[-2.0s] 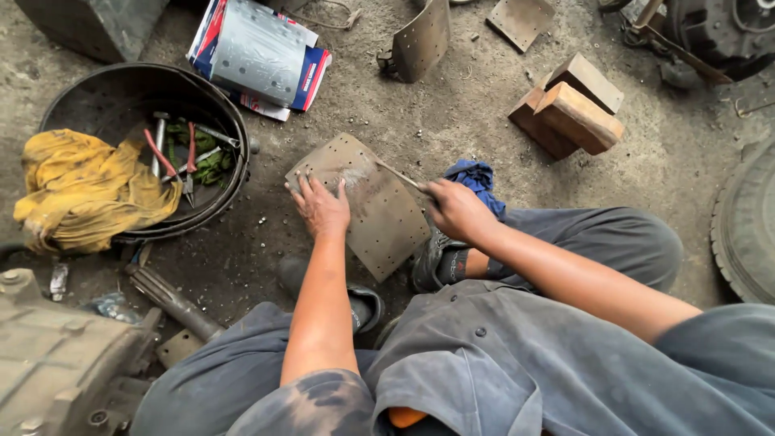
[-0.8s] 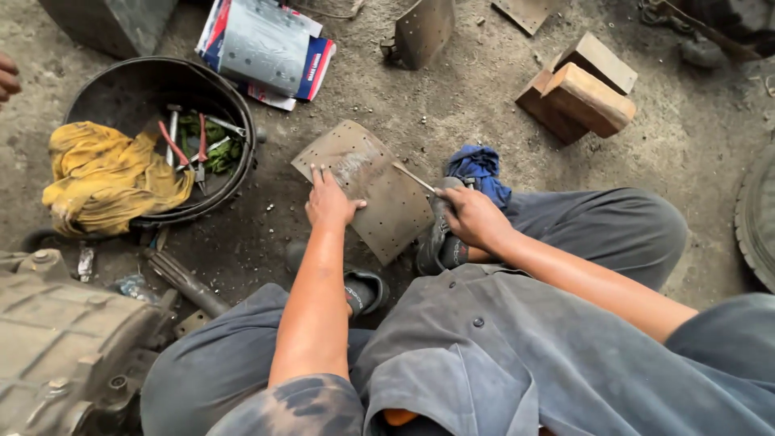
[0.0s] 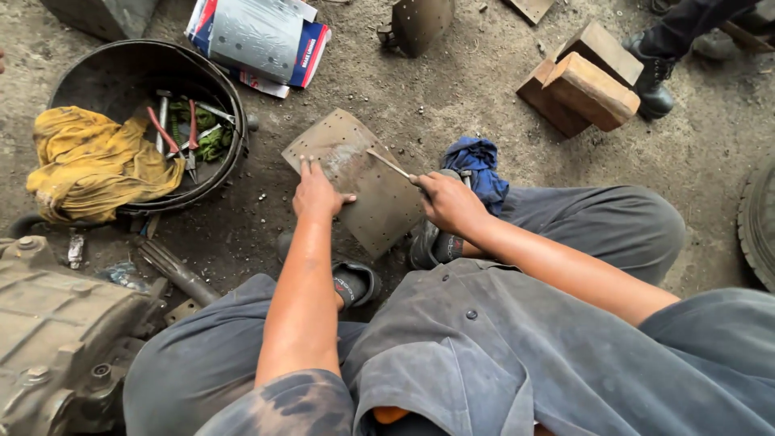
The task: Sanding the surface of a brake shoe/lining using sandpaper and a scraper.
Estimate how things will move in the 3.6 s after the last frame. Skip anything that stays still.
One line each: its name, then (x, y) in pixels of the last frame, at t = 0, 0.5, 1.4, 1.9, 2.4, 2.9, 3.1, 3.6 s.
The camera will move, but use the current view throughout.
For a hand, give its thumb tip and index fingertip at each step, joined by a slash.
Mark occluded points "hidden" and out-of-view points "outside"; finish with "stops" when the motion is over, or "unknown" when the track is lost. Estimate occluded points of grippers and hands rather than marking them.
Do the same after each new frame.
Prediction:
green-handled screwdriver scraper: (411, 178) (393, 201) (347, 205) (386, 219) (449, 192) (442, 169) (469, 160) (454, 191)
left hand: (355, 200)/(311, 159) (353, 199)/(309, 159) (354, 198)/(312, 157) (352, 197)/(316, 159) (351, 190)/(310, 157) (358, 189)/(328, 159) (400, 214)/(390, 172) (300, 170)/(275, 171)
right hand: (426, 201)/(419, 184) (425, 213)/(415, 195) (411, 207)/(400, 189) (426, 224)/(416, 207) (437, 196)/(428, 170) (456, 153)/(460, 139) (468, 157)/(472, 142) (452, 144)/(451, 139)

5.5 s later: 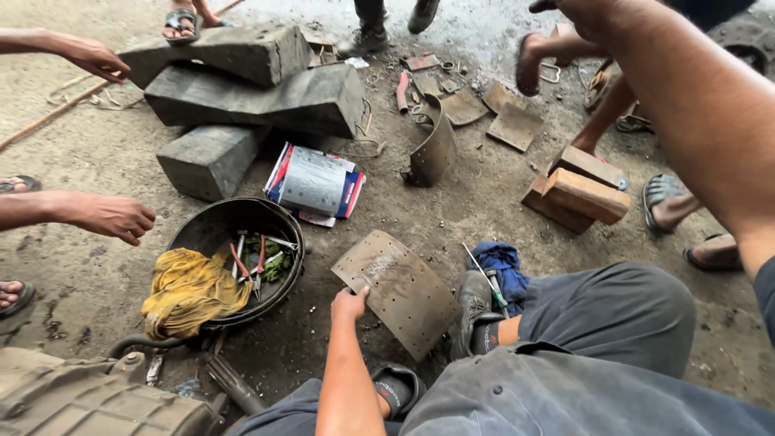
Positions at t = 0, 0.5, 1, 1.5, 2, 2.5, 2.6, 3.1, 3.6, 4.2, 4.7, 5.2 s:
curved perforated metal brake shoe: (397, 291) (402, 293) (417, 306) stops
gray sandpaper sheet: hidden hidden hidden (404, 194) (425, 226) (445, 255) (442, 251) (442, 235) (421, 236) (420, 239) (460, 266) (464, 268)
left hand: (368, 288)/(353, 290) (363, 263)/(351, 271) (372, 232)/(341, 215) (394, 229)/(389, 219) (396, 239)/(389, 227) (392, 245)/(392, 233) (392, 237)/(395, 228) (397, 237)/(390, 228) (376, 229)/(377, 226) (376, 230)/(374, 222) (442, 249)/(437, 248) (443, 252)/(440, 246)

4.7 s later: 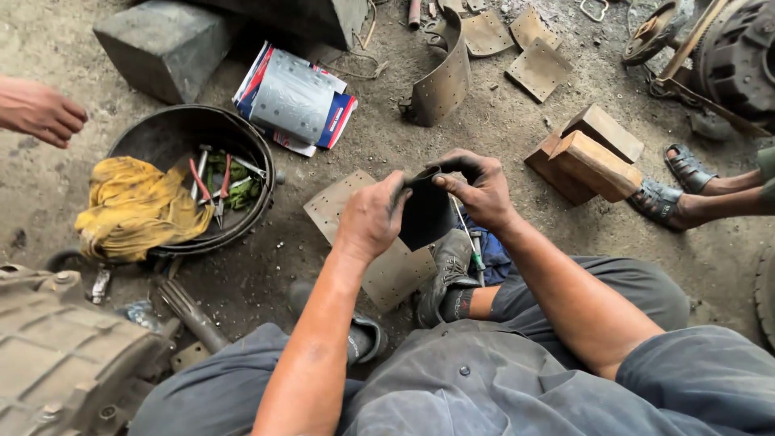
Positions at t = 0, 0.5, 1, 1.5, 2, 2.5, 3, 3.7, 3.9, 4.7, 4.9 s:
gray sandpaper sheet: (424, 211) (428, 213) (424, 209) (423, 216) (410, 211) (403, 198) (399, 195) (391, 181) stops
left hand: (407, 189)/(402, 187) (408, 193)/(406, 185) (401, 189)/(402, 179) (416, 195)/(403, 159) (399, 179)/(392, 179) (386, 168)/(383, 169) (373, 160)/(369, 165) (359, 156)/(356, 158) (348, 153)/(347, 156) (365, 159)/(361, 159) (363, 159)/(361, 160)
right hand: (435, 180)/(432, 168) (438, 183)/(437, 160) (436, 182)/(436, 168) (432, 186)/(436, 179) (416, 195)/(421, 181) (418, 191)/(424, 179) (421, 184)/(427, 169) (429, 175)/(440, 171) (430, 175)/(434, 158) (426, 177)/(432, 167) (427, 178)/(435, 170)

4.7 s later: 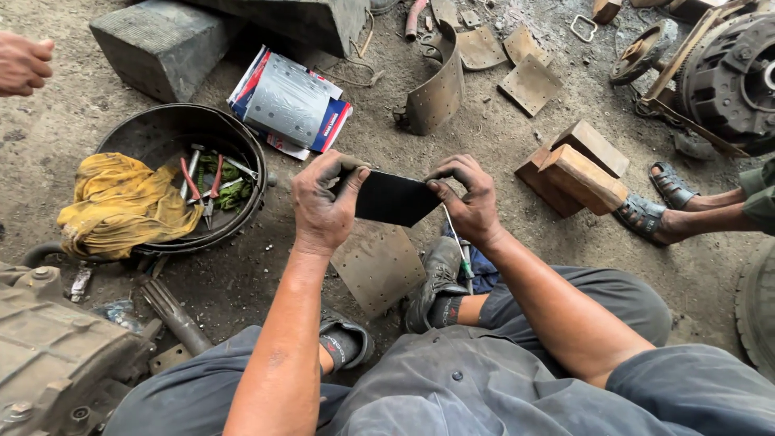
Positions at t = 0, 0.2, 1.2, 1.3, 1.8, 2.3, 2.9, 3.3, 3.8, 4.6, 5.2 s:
gray sandpaper sheet: (394, 199) (390, 196) (380, 201) (380, 206) (366, 196) (352, 187) (375, 171) (398, 198) (411, 231) (402, 244) (395, 276)
left hand: (366, 167)/(361, 168) (364, 168)/(362, 168) (364, 170)/(359, 172) (359, 171)/(355, 171) (333, 156)/(326, 158) (318, 148)/(317, 152) (328, 161)/(323, 142) (387, 193)/(372, 181) (376, 191)/(371, 175) (381, 210)/(385, 204) (391, 217)/(386, 215)
right hand: (426, 189)/(433, 179) (427, 189)/(435, 182) (386, 179)/(386, 168) (389, 182)/(389, 171) (403, 182)/(404, 175) (407, 190)/(414, 187) (429, 180)/(426, 173) (387, 225)/(409, 152) (445, 200)/(432, 189) (400, 222)/(403, 208) (408, 229)/(414, 216)

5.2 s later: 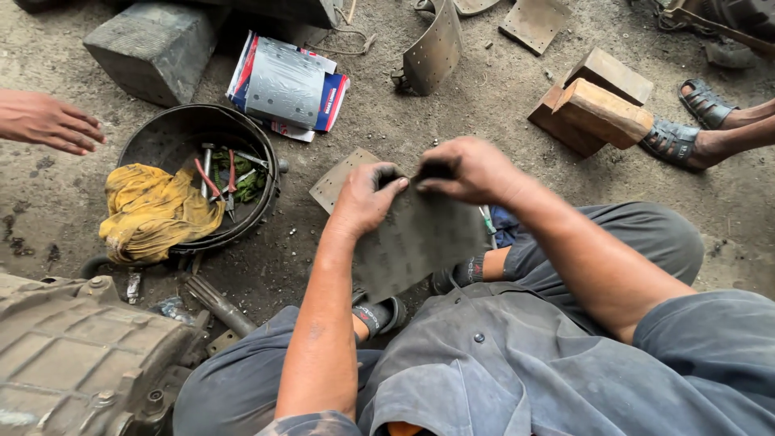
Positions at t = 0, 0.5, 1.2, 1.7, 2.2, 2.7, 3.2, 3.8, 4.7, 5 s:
gray sandpaper sheet: (415, 239) (449, 202) (456, 179) (498, 116) (424, 167) (410, 185) (383, 186) (371, 186) (379, 210) (345, 162)
gray sandpaper half-sheet with printed back: hidden (399, 220) (392, 175) (238, 170) stops
left hand: (403, 181)/(398, 180) (393, 155)/(385, 168) (388, 161)/(380, 153) (213, 177)/(217, 175) (399, 165)/(388, 155) (394, 178)/(405, 176) (397, 195)/(393, 193) (381, 226)/(345, 231) (371, 236)/(339, 240) (369, 233)/(347, 233)
right hand: (422, 190)/(426, 176) (444, 144)/(442, 151) (456, 123)/(451, 132) (542, 95)/(538, 98) (455, 165)/(460, 149) (420, 230)/(416, 179) (398, 202)/(380, 170) (389, 196)/(362, 183) (389, 217)/(358, 197) (353, 166)/(349, 166)

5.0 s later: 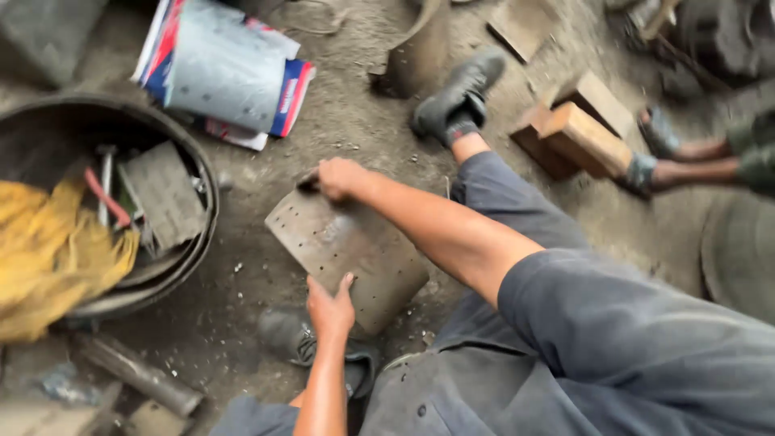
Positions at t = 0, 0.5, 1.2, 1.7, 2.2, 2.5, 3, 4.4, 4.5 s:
curved perforated metal brake shoe: (349, 252) (345, 252) (348, 234) (349, 231) (350, 228) (352, 236) (355, 238) (339, 224) (352, 235)
gray sandpaper sheet: (312, 183) (290, 190) (330, 262) (312, 268) (306, 256) (266, 203) (298, 180) (388, 236) (356, 192)
left hand: (346, 276)/(317, 271) (349, 274)/(314, 274) (357, 289)/(324, 278) (356, 281)/(332, 277) (360, 280)/(347, 285) (360, 275)/(341, 280) stops
right hand: (325, 189)/(318, 186) (296, 197)/(281, 191) (356, 272)/(319, 257) (342, 275)/(299, 265) (337, 261)/(293, 250) (272, 206)/(263, 200) (297, 182)/(290, 181) (414, 259)/(383, 231) (380, 207)/(356, 179)

